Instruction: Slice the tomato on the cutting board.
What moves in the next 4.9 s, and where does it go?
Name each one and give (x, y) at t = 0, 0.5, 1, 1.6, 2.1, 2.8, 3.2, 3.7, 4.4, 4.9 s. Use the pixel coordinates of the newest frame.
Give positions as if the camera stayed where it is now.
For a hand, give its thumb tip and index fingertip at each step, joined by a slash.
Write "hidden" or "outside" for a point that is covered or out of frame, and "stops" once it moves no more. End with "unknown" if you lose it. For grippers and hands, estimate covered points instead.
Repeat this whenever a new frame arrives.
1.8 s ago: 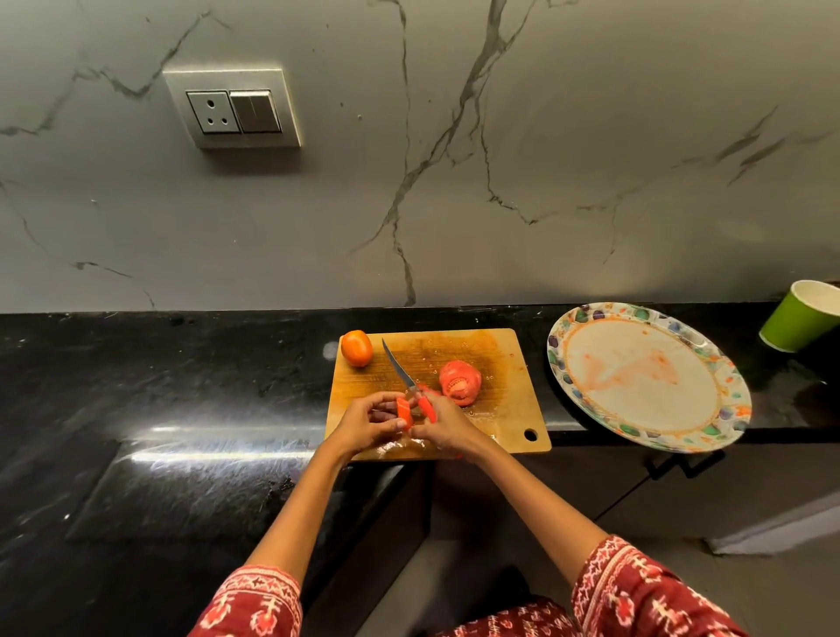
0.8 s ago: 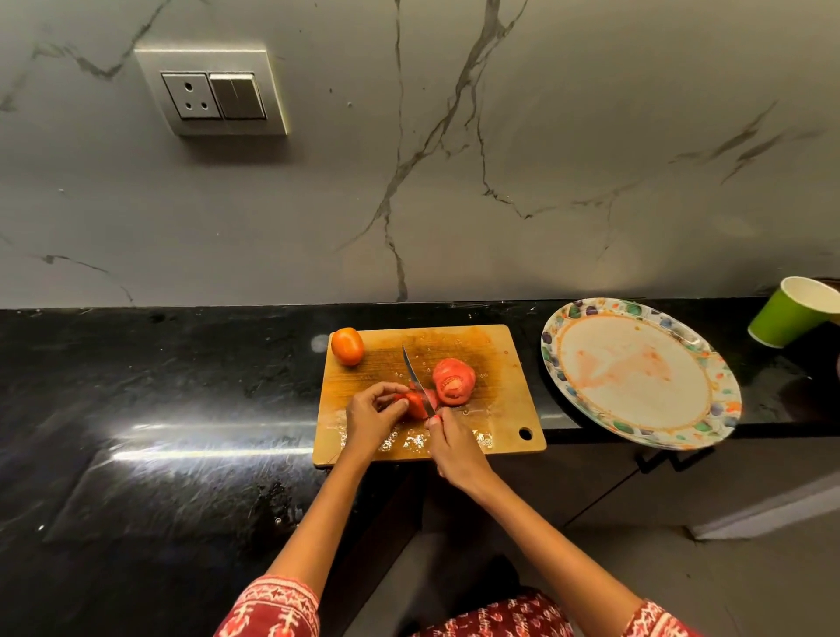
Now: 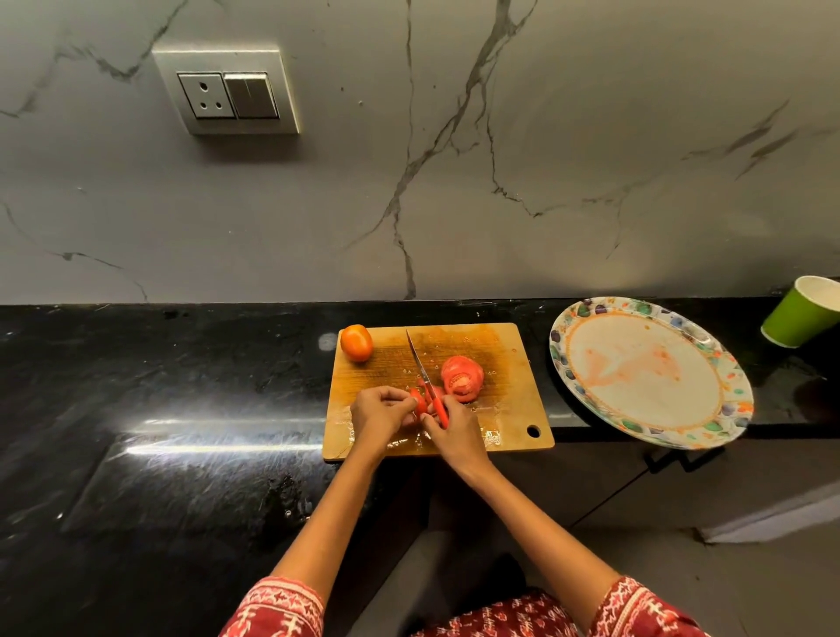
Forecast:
red-handled knife: (427, 381) (430, 402) (430, 399) (433, 397) (421, 399) stops
left hand: (418, 401)/(415, 400) (423, 400)/(426, 405) (425, 396)/(428, 404) (426, 396)/(432, 400) (419, 400)/(421, 407) (423, 406)/(427, 411) (420, 405)/(422, 407) (424, 405)/(425, 412) (425, 407)/(430, 411) (417, 407)/(423, 410)
right hand: (421, 412)/(425, 407) (438, 427)/(436, 429) (441, 429)/(440, 424) (446, 431)/(443, 428) (435, 430)/(433, 430) (447, 438)/(442, 417) (445, 438)/(442, 416) (440, 431)/(441, 422) (449, 433)/(443, 420) (444, 440)/(438, 430)

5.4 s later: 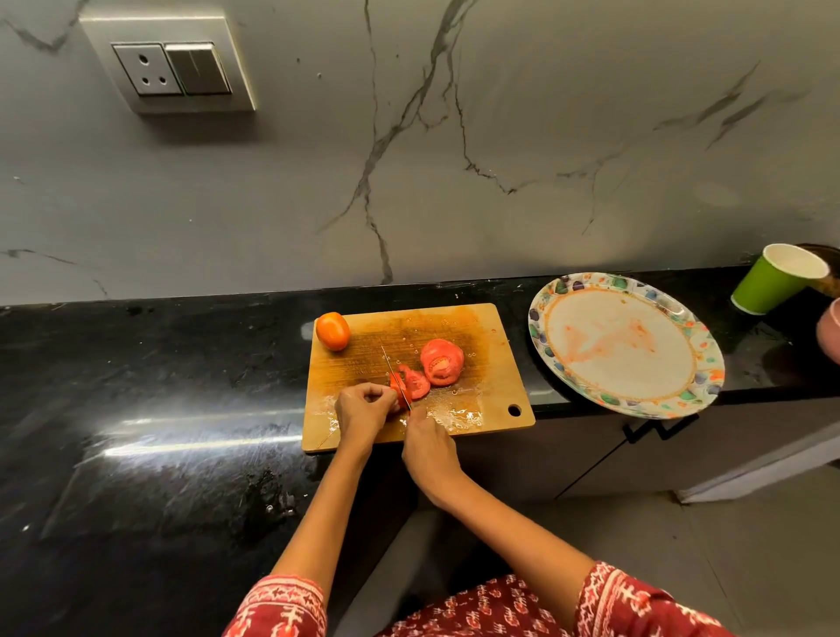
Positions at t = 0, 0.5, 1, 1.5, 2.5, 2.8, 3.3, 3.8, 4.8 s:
red-handled knife: (402, 390) (403, 401) (414, 401) (416, 397) (424, 367) (406, 369) (426, 365) (420, 356) (432, 357)
partly cut red tomato: (404, 386) (403, 387) (405, 392) (405, 391) (406, 394) (395, 399) (393, 398) (384, 379) (379, 377)
left hand: (395, 394)/(400, 396) (391, 390)/(396, 396) (387, 389)/(395, 392) (387, 381)/(391, 387) (390, 388)/(394, 382) (364, 394)/(380, 385) (380, 394)/(382, 384) (381, 379)/(373, 365) (379, 382)/(371, 373)
right hand: (419, 426)/(417, 405) (424, 445)/(425, 426) (428, 451)/(432, 436) (427, 413)/(429, 427) (413, 403)/(422, 394) (416, 409)/(413, 392) (426, 405)/(430, 405) (419, 377)/(422, 385) (430, 380)/(431, 385)

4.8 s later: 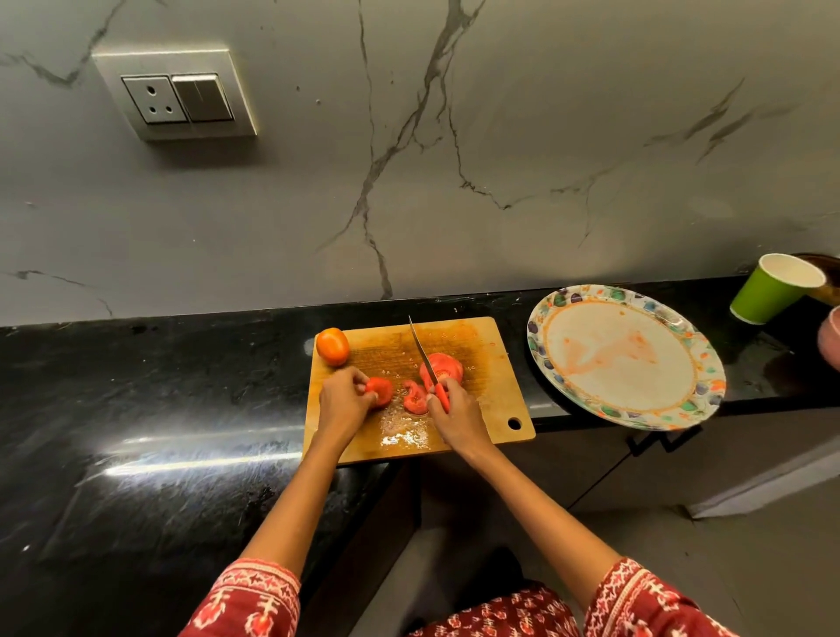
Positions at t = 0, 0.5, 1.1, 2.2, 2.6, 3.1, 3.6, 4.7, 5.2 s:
red-handled knife: (430, 370) (434, 373) (435, 361) (429, 364) (447, 356) (441, 371) (432, 381) (431, 398) (425, 402)
partly cut red tomato: (378, 391) (384, 390) (382, 390) (394, 392) (414, 392) (411, 397) (410, 400) (401, 399) (395, 400)
left hand: (378, 396)/(371, 387) (384, 411)/(380, 381) (373, 383)/(372, 380) (380, 385)/(384, 389) (402, 390)/(402, 369) (404, 395)/(405, 383) (405, 390)/(407, 385) (390, 380)/(400, 383) (381, 379)/(392, 388)
right hand: (429, 394)/(430, 399) (433, 397)/(434, 401) (434, 380)/(433, 383) (435, 380)/(426, 395) (451, 364)/(440, 367) (449, 389)/(446, 405) (447, 395)/(443, 413) (447, 411)/(446, 431) (438, 416)/(439, 437)

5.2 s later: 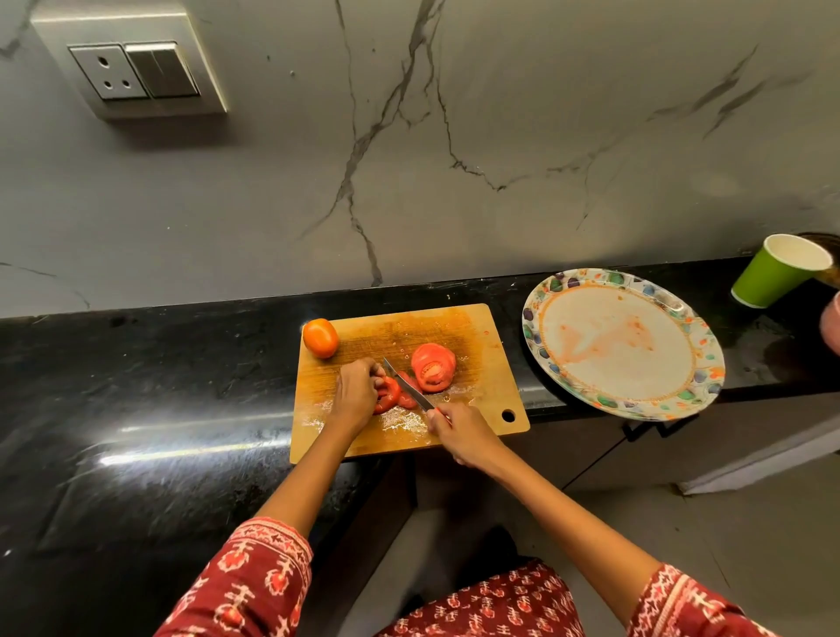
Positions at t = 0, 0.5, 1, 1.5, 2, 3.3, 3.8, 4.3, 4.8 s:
red-handled knife: (416, 395) (421, 390) (421, 352) (472, 344) (449, 330) (418, 346) (398, 333) (399, 329) (404, 345)
partly cut red tomato: (386, 393) (384, 390) (367, 380) (388, 380) (406, 367) (433, 330) stops
whole orange-red tomato: (320, 338) (320, 338) (320, 338) (320, 338) (320, 338) (320, 338) (320, 338) (328, 336) (371, 363)
stack of tomato slices: (433, 366) (433, 366) (433, 366) (433, 366) (440, 356) (459, 332) stops
left hand: (371, 372)/(383, 381) (364, 368)/(379, 374) (351, 368)/(359, 363) (395, 410)/(373, 348) (419, 390)/(397, 345) (364, 384)/(364, 367) (344, 367)/(305, 339) (348, 338)/(327, 326) (387, 383)/(375, 362)
right hand: (430, 409)/(431, 431) (432, 401)/(435, 422) (417, 376)/(415, 369) (448, 383)/(468, 368) (433, 369)/(447, 341) (422, 374)/(424, 370) (400, 357)/(400, 349) (395, 348)/(401, 343) (414, 364)/(407, 368)

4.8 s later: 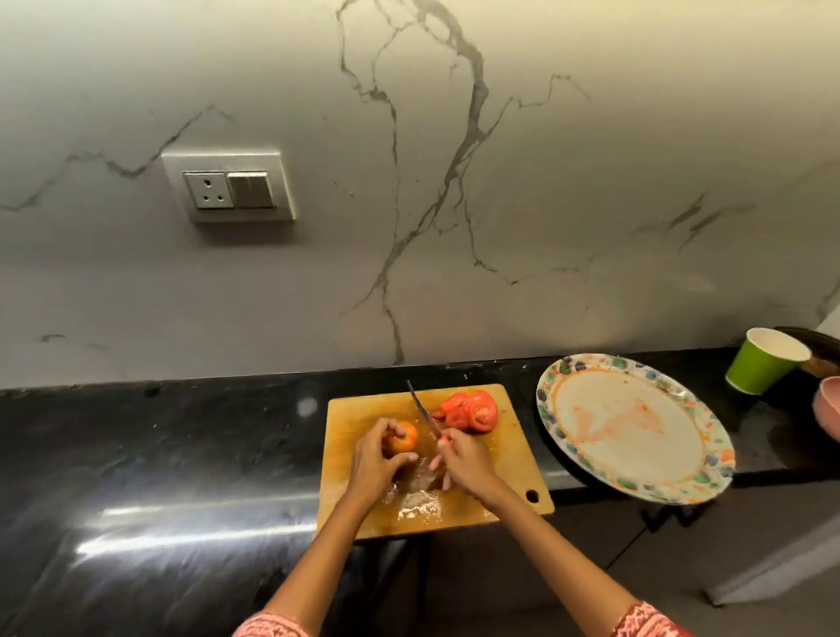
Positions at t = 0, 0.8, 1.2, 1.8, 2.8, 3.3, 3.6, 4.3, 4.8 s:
red-handled knife: (430, 422) (416, 437) (419, 436) (416, 446) (412, 450) (440, 414) (417, 438) (408, 438) (414, 446)
left hand: (414, 459)/(404, 438) (403, 445)/(379, 410) (407, 443)/(388, 410) (405, 444)/(386, 413) (404, 446)/(384, 414) stops
right hand: (440, 441)/(433, 444) (426, 453)/(422, 464) (429, 452)/(428, 454) (428, 465)/(426, 461) (425, 463)/(422, 460) (445, 428)/(445, 434) (425, 455)/(425, 453) (414, 455)/(419, 446) (425, 462)/(423, 438)

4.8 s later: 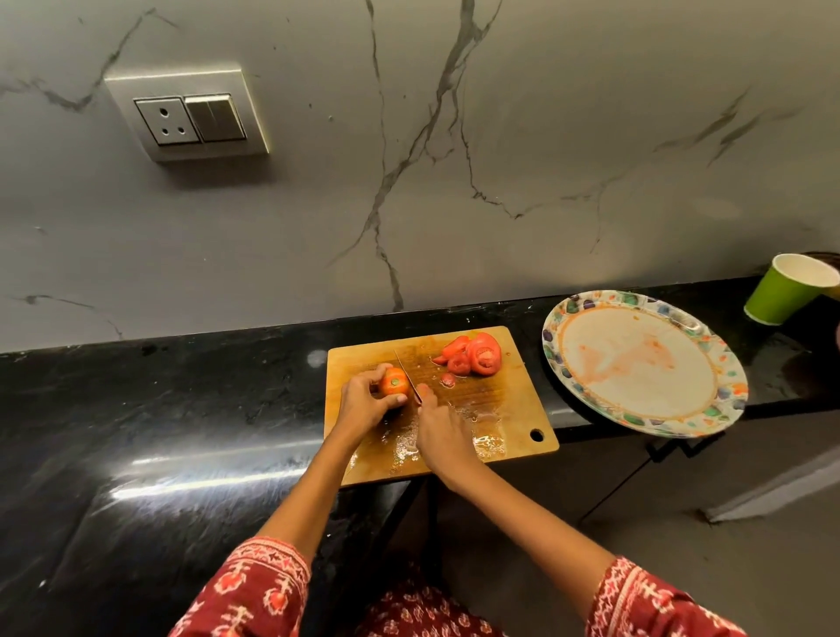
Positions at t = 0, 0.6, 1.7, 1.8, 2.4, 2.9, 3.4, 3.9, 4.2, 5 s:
red-handled knife: (415, 391) (405, 377) (429, 420) (436, 415) (412, 387) (415, 387) (415, 387) (411, 388) stops
right hand: (427, 407)/(424, 383) (413, 402)/(417, 394) (445, 432)/(441, 432) (447, 427)/(446, 431) (423, 400)/(425, 395) (423, 404)/(427, 399) (424, 401)/(430, 395) (420, 404)/(421, 399) (419, 401)/(419, 394) (414, 407)/(416, 402)

